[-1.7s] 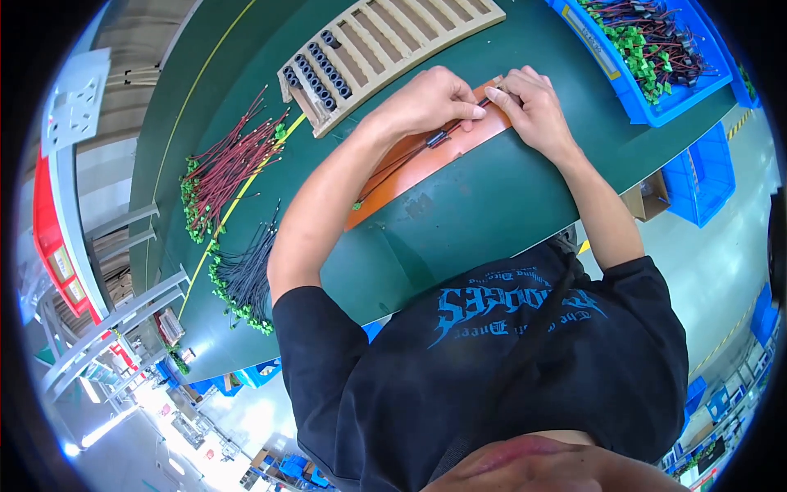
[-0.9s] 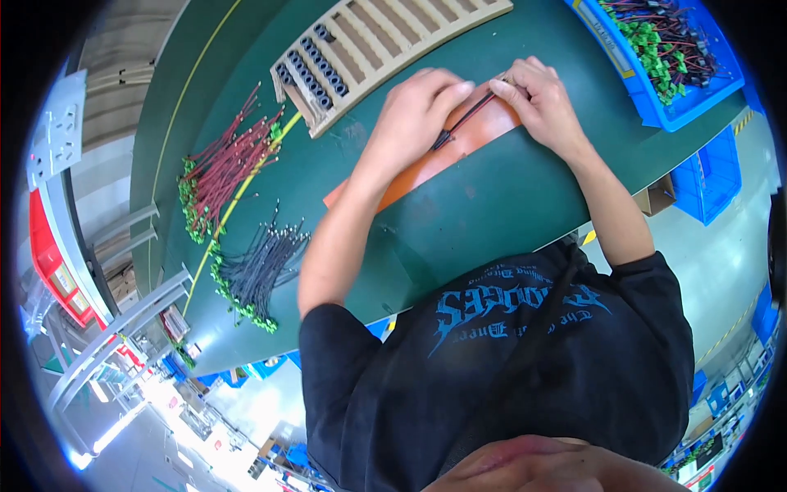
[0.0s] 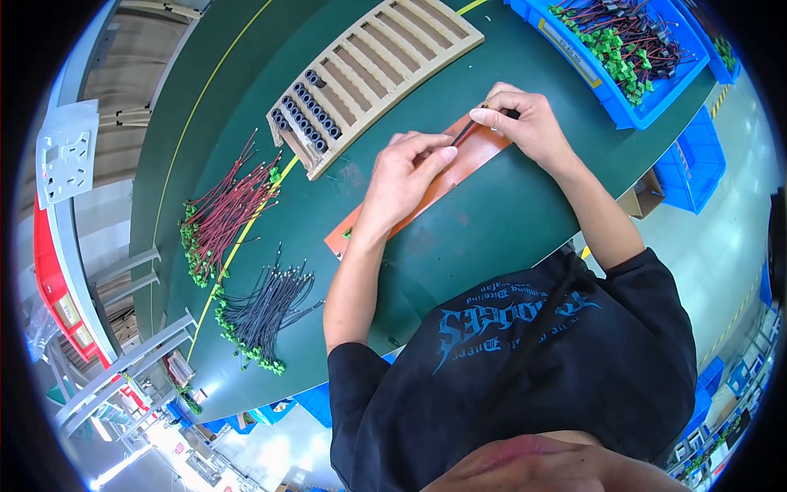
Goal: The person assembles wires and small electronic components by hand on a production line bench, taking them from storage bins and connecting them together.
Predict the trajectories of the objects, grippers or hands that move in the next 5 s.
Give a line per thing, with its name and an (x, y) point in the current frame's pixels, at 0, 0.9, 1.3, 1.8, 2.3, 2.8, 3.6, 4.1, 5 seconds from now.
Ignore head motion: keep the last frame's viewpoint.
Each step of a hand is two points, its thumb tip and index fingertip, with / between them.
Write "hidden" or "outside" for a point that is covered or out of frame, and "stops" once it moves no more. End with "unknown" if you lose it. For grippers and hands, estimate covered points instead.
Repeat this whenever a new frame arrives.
red and black wire assembly with ferrite core: (440, 153) (421, 170) (419, 168) (443, 145) (432, 157) (419, 172) (377, 182) (386, 183) (376, 181)
left hand: (450, 155)/(448, 147) (456, 127)/(456, 129) (457, 128)/(456, 130) (466, 117)/(464, 122) (456, 123)/(457, 133) (406, 144)/(429, 154) (380, 188)/(381, 167) (391, 190)/(394, 172) (380, 185)/(385, 170)
right hand: (474, 116)/(481, 121) (475, 110)/(466, 113) (474, 112)/(467, 113) (470, 102)/(472, 114) (479, 98)/(484, 114) (475, 110)/(460, 119) (395, 137)/(381, 142) (405, 111)/(383, 124) (404, 116)/(392, 126)

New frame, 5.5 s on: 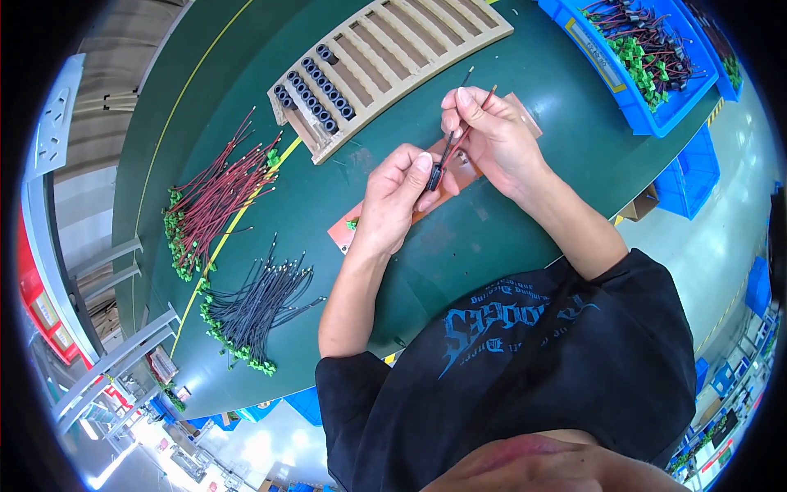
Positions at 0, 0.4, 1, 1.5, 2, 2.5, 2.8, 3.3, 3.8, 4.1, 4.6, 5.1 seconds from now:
red and black wire assembly with ferrite core: (434, 177) (438, 174) (442, 155) (451, 161) (428, 175) (419, 182) (416, 189) (532, 180) hidden hidden hidden hidden
left hand: (423, 153)/(440, 165) (429, 155)/(440, 167) (431, 153)/(450, 150) (449, 164)/(461, 154) (416, 158)/(446, 157) (409, 165)/(439, 165) (406, 180)/(433, 172) (444, 252)/(424, 178) (435, 284)/(433, 247) (444, 359)/(444, 348) (245, 413)/(238, 407) (201, 382)/(200, 380)
right hand: (461, 92)/(446, 107) (462, 86)/(448, 101) (465, 88)/(441, 96) (492, 72)/(456, 79) (464, 93)/(460, 112) (454, 85)/(445, 117) (428, 122)/(413, 136) (586, 126)/(550, 135) (675, 7)/(682, 10) (316, 95)/(312, 78) (240, 235)/(243, 217) (239, 218)/(240, 203)

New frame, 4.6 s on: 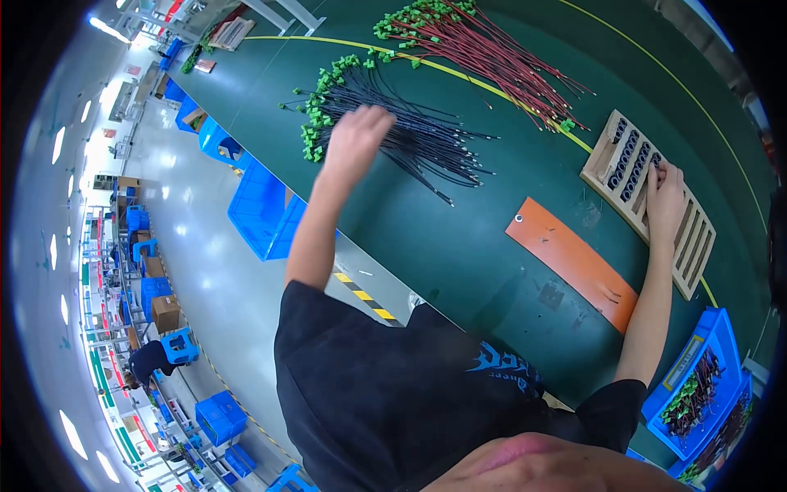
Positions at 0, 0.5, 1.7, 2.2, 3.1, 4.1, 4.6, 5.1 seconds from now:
red and black wire pair with green connectors: hidden hidden outside (736, 121) (692, 301) (680, 294) (679, 292) (684, 301)
black cylindrical ferrite core: (657, 165) (659, 173) (669, 175) (675, 195) (648, 276) (648, 285) (643, 287) (619, 282)
left hand: (382, 133)/(393, 121) (399, 61)/(399, 59) outside (735, 127)/(720, 129) (690, 302)/(676, 308) (679, 295)/(665, 296) (678, 294)/(664, 293) (685, 305)/(678, 303)
right hand: (654, 166)/(661, 168) (663, 167)/(670, 169) (695, 182)/(697, 177) (718, 226)/(712, 212) (711, 308)/(714, 289) (712, 304)/(707, 300) (710, 306)/(715, 289) (701, 304)/(694, 279)

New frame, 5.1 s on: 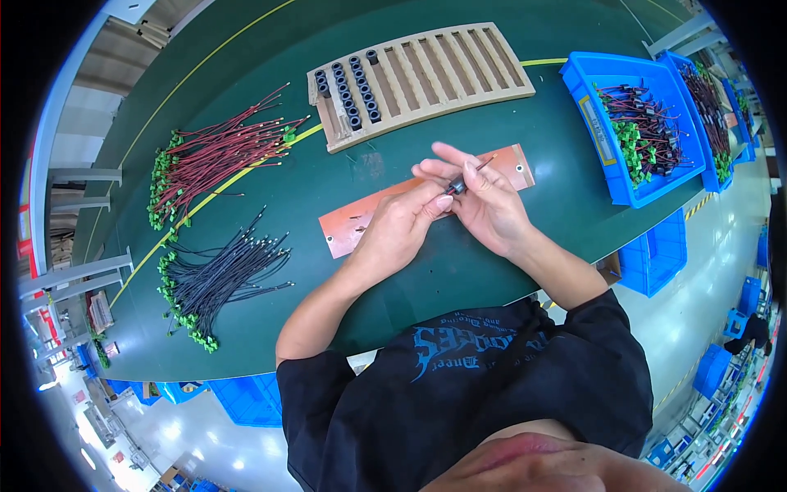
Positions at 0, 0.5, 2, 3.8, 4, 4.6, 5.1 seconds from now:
red and black wire pair with green connectors: (448, 192) (458, 196) (403, 209) (417, 193) stops
black cylindrical ferrite core: (457, 186) (454, 197) (398, 212) (410, 194) (414, 199) (419, 199) (413, 201)
left hand: (448, 197)/(451, 196) (437, 209)/(434, 225) (313, 231)/(322, 224) (339, 236)/(333, 229) (338, 237)/(333, 229) (330, 228)/(327, 219) (333, 229)/(330, 220)
right hand: (475, 159)/(436, 148) (471, 174)/(438, 167) (399, 213)/(389, 200) (411, 199)/(403, 182) (412, 199)/(405, 182) (419, 192)/(411, 182) (415, 189)/(407, 188)

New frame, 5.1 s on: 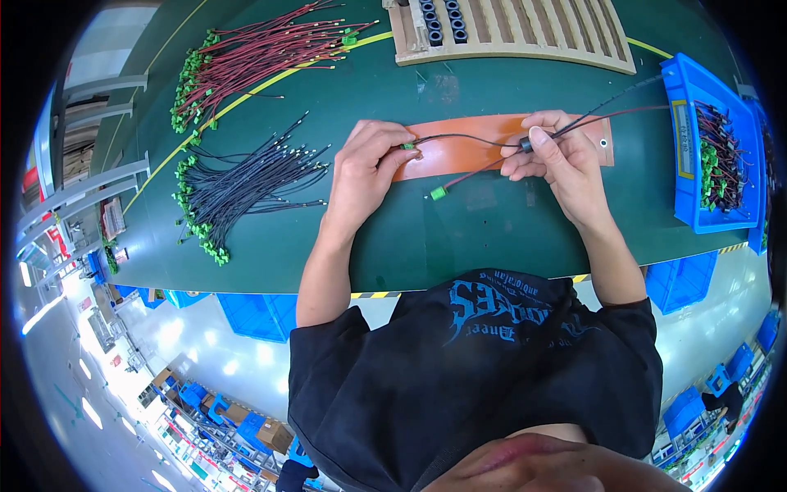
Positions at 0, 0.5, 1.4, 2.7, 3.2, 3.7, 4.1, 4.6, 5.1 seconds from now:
red and black wire pair with green connectors: (536, 140) (531, 138) (535, 136) (577, 155) (514, 150) (498, 85) (483, 95) (478, 102) (479, 107)
black cylindrical ferrite core: (529, 144) (524, 140) (526, 137) hidden (518, 142) (509, 123) (493, 126) (491, 130) (488, 138)
left hand: (407, 149)/(406, 136) (429, 196)/(428, 181) (403, 159)/(405, 148) (543, 219)/(575, 197) (356, 133)/(357, 118) (463, 138)/(463, 126) (456, 145)/(452, 135) (454, 142)/(448, 137) (455, 143)/(446, 138)
right hand: (538, 131)/(522, 125) (530, 129)/(517, 128) (533, 139)/(526, 123) (526, 177)/(528, 155) (515, 158)/(508, 149) (502, 120)/(489, 120) (489, 108)/(485, 120) (487, 117)/(481, 118) (488, 120)/(481, 123)

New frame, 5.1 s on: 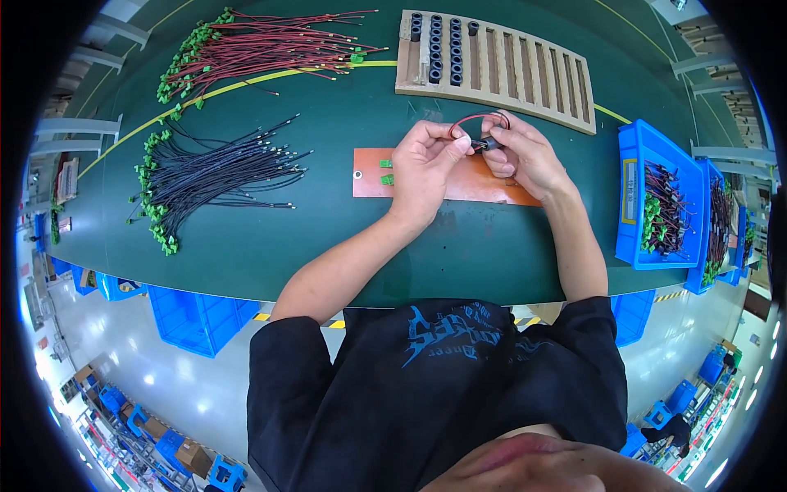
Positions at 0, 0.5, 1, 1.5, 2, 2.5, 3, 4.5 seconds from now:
red and black wire pair with green connectors: (489, 116) (489, 117) (501, 118) (506, 116) (509, 105) (514, 114) (513, 124) (585, 128)
black cylindrical ferrite core: (489, 143) (490, 143) (496, 139) (500, 142) (500, 122) (501, 116) (508, 126) (575, 129)
left hand: (464, 140)/(457, 135) (466, 141)/(458, 135) (479, 147)/(479, 140) (488, 147)/(480, 134) (492, 135)/(484, 133) (502, 133)/(495, 125) (517, 138)/(517, 117) (578, 133)/(577, 133)
right hand: (493, 128)/(486, 130) (492, 130)/(484, 129) (505, 121)/(490, 132) (512, 120)/(490, 137) (513, 122)/(497, 121) (516, 114)/(504, 114) (536, 123)/(528, 123) (619, 130)/(602, 115)

